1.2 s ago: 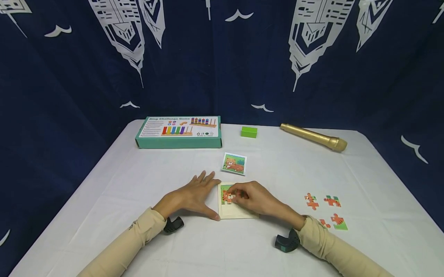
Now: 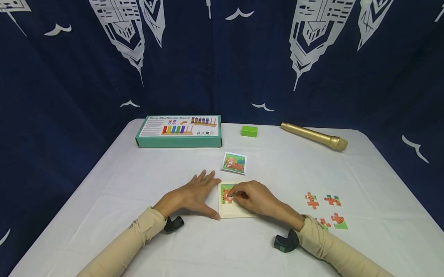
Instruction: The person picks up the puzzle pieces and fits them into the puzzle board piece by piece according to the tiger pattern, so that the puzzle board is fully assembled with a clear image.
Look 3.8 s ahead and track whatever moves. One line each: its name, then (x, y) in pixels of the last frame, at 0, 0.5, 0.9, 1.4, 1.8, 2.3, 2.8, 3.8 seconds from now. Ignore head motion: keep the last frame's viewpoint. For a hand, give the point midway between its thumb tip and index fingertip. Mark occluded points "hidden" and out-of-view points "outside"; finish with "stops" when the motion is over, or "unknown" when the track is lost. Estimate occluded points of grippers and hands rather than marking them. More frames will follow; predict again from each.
orange puzzle piece with tiger face: (312, 201) (312, 201) (312, 201) (312, 201) (312, 201) (312, 201) (312, 198) (311, 191)
right hand: (236, 198) (236, 200) (243, 196) (288, 187) (310, 195) (318, 202) (319, 198) (318, 193)

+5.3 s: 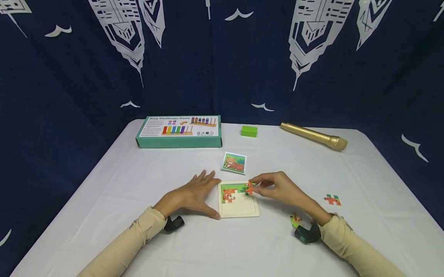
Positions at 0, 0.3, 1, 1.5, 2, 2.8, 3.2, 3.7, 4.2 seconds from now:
orange puzzle piece with tiger face: (250, 189) (244, 192) (237, 198) stops
right hand: (257, 188) (250, 192) (242, 198) (241, 197) (241, 198) (248, 190) (289, 182) (330, 189) (339, 193)

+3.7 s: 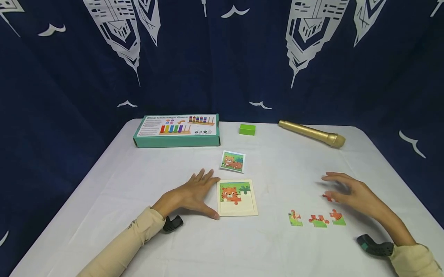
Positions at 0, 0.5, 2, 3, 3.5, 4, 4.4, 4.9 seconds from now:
orange and teal puzzle piece with tiger back: (329, 197) (329, 197) (330, 194) (321, 186) (310, 185) (294, 183) (284, 181) (276, 178)
right hand: (328, 187) (337, 190) (334, 193) (323, 186) (314, 183) (300, 181) (293, 180) (286, 178)

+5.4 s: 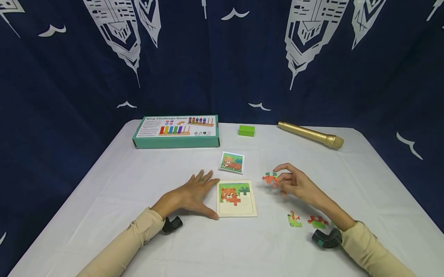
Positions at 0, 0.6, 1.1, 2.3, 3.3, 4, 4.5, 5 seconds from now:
orange and teal puzzle piece with tiger back: (271, 178) (263, 180) (254, 185) (245, 196) stops
right hand: (281, 178) (273, 180) (264, 185) (255, 196) (254, 199) (253, 199) (249, 201) (273, 196)

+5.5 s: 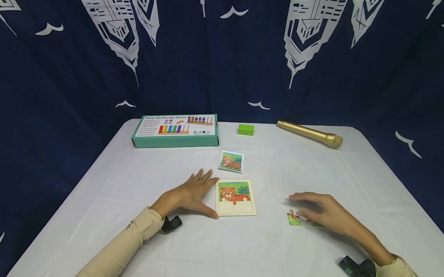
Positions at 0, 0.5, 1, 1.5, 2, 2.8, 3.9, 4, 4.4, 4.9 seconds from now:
green corner puzzle piece with tiger paw: (294, 219) (294, 219) (294, 219) (294, 218) (293, 218) (283, 201) (247, 193) (244, 193) (236, 196) (228, 204)
right hand: (298, 206) (300, 222) (305, 222) (301, 219) (302, 220) (291, 201) (255, 193) (253, 193) (244, 197) (235, 204)

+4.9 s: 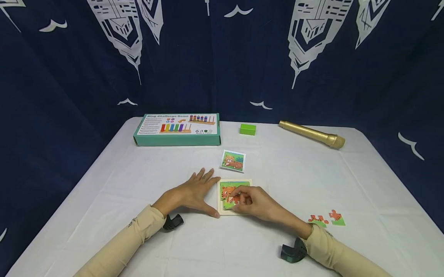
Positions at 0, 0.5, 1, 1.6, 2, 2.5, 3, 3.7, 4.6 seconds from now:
right hand: (237, 204) (235, 206) (234, 207) (233, 207) (234, 212) (245, 204) (300, 208) (325, 221) (328, 222)

